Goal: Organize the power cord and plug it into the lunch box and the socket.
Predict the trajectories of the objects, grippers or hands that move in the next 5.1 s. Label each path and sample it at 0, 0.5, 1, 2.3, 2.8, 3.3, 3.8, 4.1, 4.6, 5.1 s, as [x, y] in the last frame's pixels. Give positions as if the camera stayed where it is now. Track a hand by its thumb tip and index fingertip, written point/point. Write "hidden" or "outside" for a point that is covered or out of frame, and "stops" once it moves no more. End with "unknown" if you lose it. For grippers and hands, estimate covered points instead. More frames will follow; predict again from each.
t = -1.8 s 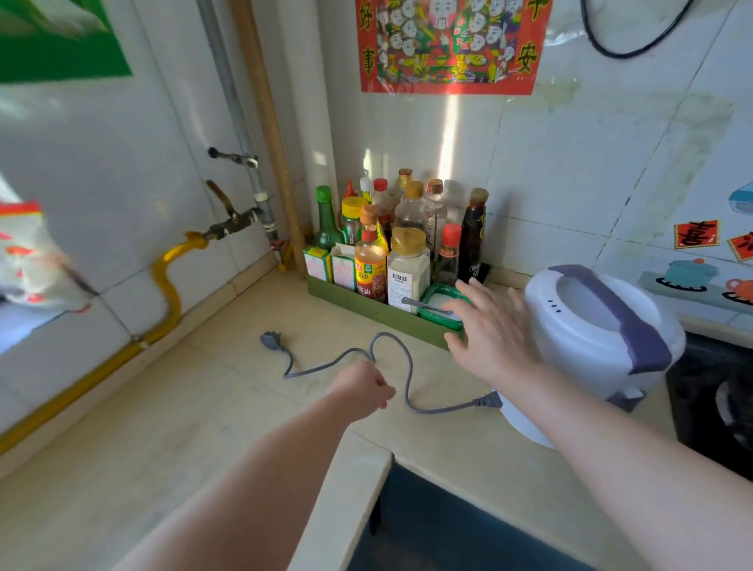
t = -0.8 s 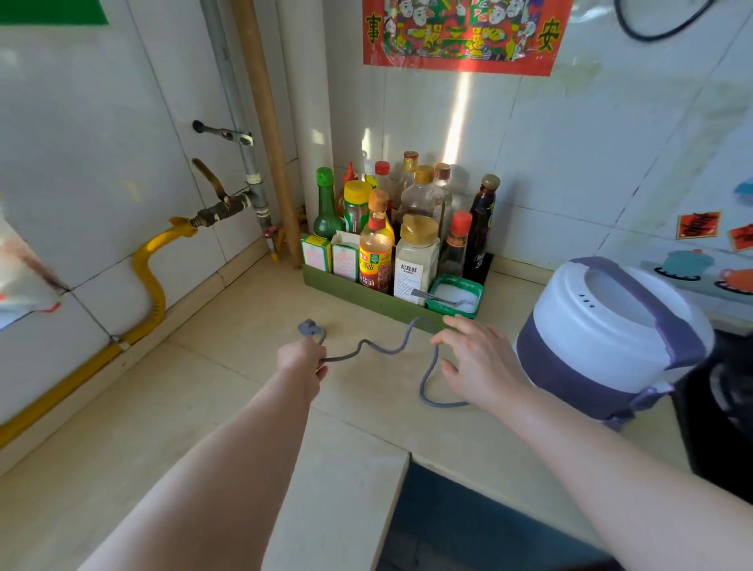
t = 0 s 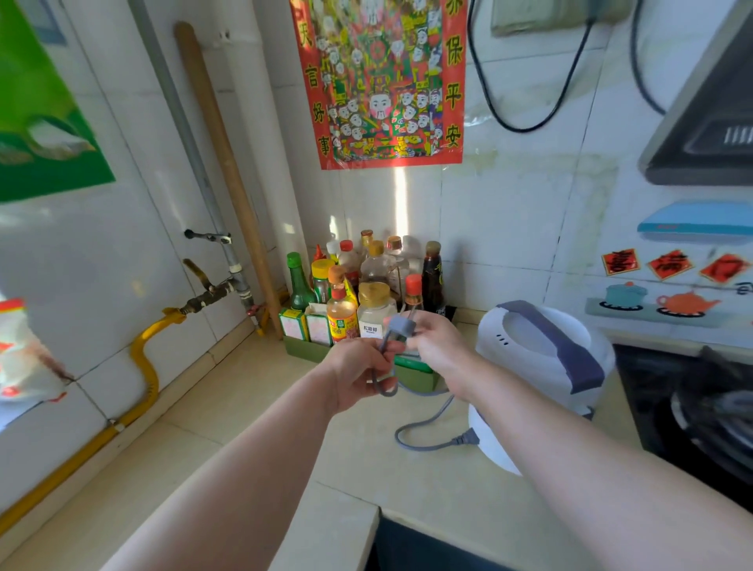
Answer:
gray power cord with plug: [414, 393] [417, 392] [447, 403] [501, 421] [515, 396] [487, 388] [490, 420] [490, 425] [472, 400] [478, 283]
white and purple electric lunch box: [544, 374] [544, 374] [544, 374] [578, 354] [611, 368] [568, 362] [586, 362] [586, 359] [573, 357] [616, 315]
left hand: [386, 373]/[404, 354] [433, 298]/[420, 299] [435, 300]/[445, 318] [499, 343]/[505, 352] [541, 340]/[552, 346] [508, 337]/[515, 338] [490, 335]/[492, 356] [493, 340]/[500, 360] [469, 320]/[475, 338] [492, 216]/[482, 218]
right hand: [398, 336]/[383, 330] [411, 317]/[432, 326] [545, 293]/[536, 284] [632, 350]/[597, 354] [678, 396]/[634, 384] [637, 396]/[609, 402] [653, 352]/[614, 367] [640, 344]/[591, 362] [636, 343]/[602, 366] [566, 284]/[570, 268]

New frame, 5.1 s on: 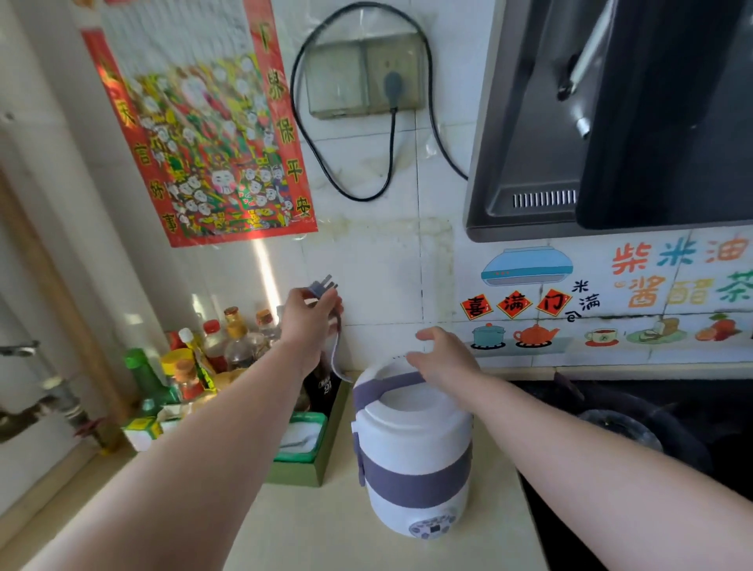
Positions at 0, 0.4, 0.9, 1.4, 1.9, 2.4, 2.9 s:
gray power cord with plug: [334, 359] [344, 276] [328, 241] [326, 237] [345, 228] [350, 218] [355, 215]
translucent socket cover: [335, 80] [335, 80] [335, 80] [335, 80] [327, 40] [319, 31] [315, 30]
left hand: [333, 290]/[327, 291] [326, 149]/[312, 151] [293, 114]/[281, 116] [297, 109]/[288, 113] [331, 98]/[323, 109] [340, 88]/[336, 96] [338, 86]/[336, 102]
right hand: [411, 350]/[418, 330] [400, 252]/[404, 236] [346, 139]/[354, 118] [324, 119]/[328, 109] [348, 70]/[346, 18] [360, 78]/[353, 14] [359, 84]/[351, 17]

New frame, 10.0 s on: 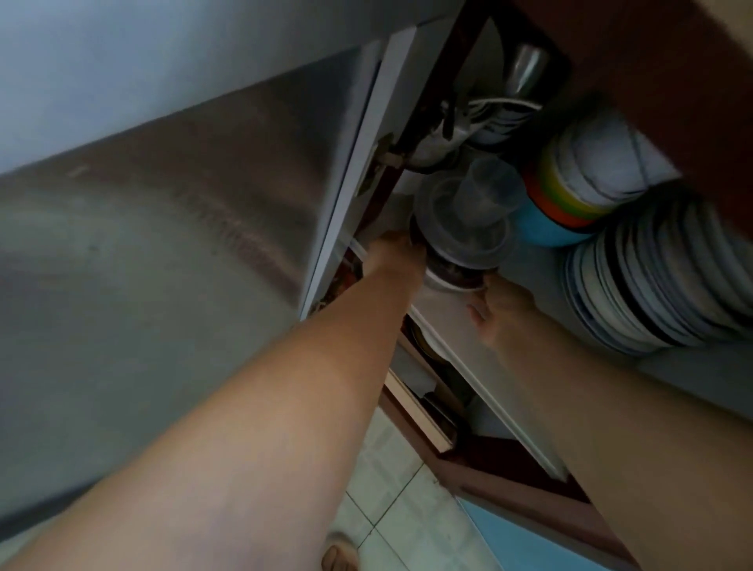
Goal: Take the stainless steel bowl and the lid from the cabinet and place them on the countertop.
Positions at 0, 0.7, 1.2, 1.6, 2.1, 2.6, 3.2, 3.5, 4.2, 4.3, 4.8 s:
steel bowl with red-rimmed lid: [459, 257] [417, 317] [369, 472] hidden hidden hidden hidden hidden hidden hidden hidden
clear round plastic lid: [464, 224] [429, 274] [389, 412] hidden hidden hidden hidden hidden hidden hidden hidden
clear plastic measuring cup: [487, 192] [456, 248] [444, 379] hidden hidden hidden hidden hidden hidden hidden hidden
metal-framed cabinet door: [177, 259] [177, 259] [177, 259] [177, 259] [177, 259] [177, 259] [177, 259] [177, 259] [166, 346] [189, 352] [348, 400]
left hand: [419, 243]/[413, 240] [382, 325]/[373, 332] [282, 519]/[251, 540] unknown
right hand: [479, 274]/[477, 281] [436, 344]/[433, 331] [409, 523]/[417, 485] unknown

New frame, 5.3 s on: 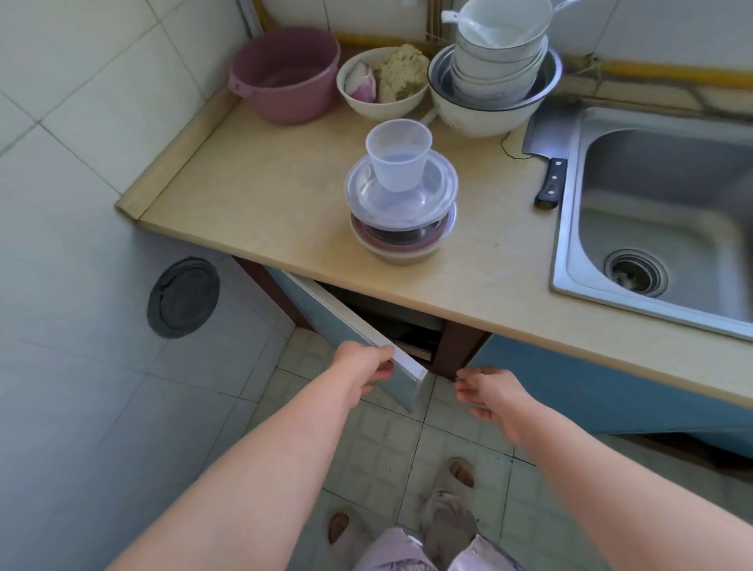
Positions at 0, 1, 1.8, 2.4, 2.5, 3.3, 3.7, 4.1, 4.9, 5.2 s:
steel bowl with red-rimmed lid: [402, 228] [402, 228] [402, 228] [401, 218] [401, 218] [556, 262] outside outside hidden hidden
clear round plastic lid: [401, 190] [401, 190] [402, 188] [358, 162] [355, 158] [460, 164] [649, 224] outside outside hidden
clear plastic measuring cup: [399, 154] [399, 154] [402, 152] [361, 118] [357, 116] [477, 119] [700, 179] outside hidden hidden
metal-framed cabinet door: [351, 339] [375, 328] [375, 328] [375, 328] [375, 328] [375, 328] [375, 328] hidden hidden hidden
left hand: [393, 351]/[385, 354] [334, 226]/[340, 236] [360, 201]/[361, 207] [319, 180]/[324, 181] [317, 180]/[323, 180] [410, 176]/[421, 172] [577, 216]/[594, 224] outside outside unknown
right hand: [472, 378]/[456, 374] [457, 262]/[447, 255] [452, 239]/[448, 239] [429, 233]/[429, 246] [427, 237]/[428, 248] [578, 291]/[566, 292] outside outside unknown

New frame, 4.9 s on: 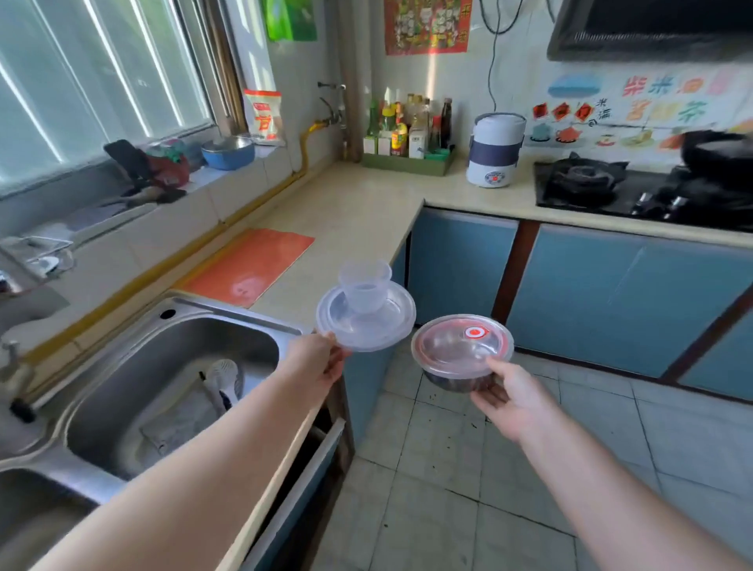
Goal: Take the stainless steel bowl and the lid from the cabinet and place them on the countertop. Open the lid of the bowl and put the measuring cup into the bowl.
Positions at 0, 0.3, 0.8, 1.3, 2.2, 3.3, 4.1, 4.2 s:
steel bowl with red-rimmed lid: [461, 351] [474, 288] [506, 219] [484, 188] [440, 170] stops
clear round plastic lid: [366, 316] [393, 259] [444, 207] [433, 180] [398, 168] [401, 176] stops
clear plastic measuring cup: [365, 286] [396, 233] [445, 188] [432, 163] [396, 156] [397, 165] [394, 164] [386, 163]
left hand: [332, 338]/[340, 336] [365, 272]/[371, 271] [429, 218]/[435, 214] [423, 186]/[426, 184] [391, 175]/[395, 171] [392, 185]/[395, 183] [401, 164]/[379, 155] [394, 164]/[371, 155]
right hand: [478, 357]/[479, 364] [486, 293]/[488, 301] [514, 221]/[513, 230] [494, 187]/[492, 197] [448, 170]/[448, 175] [440, 169]/[439, 167] [439, 173]/[437, 168] [436, 172]/[433, 170]

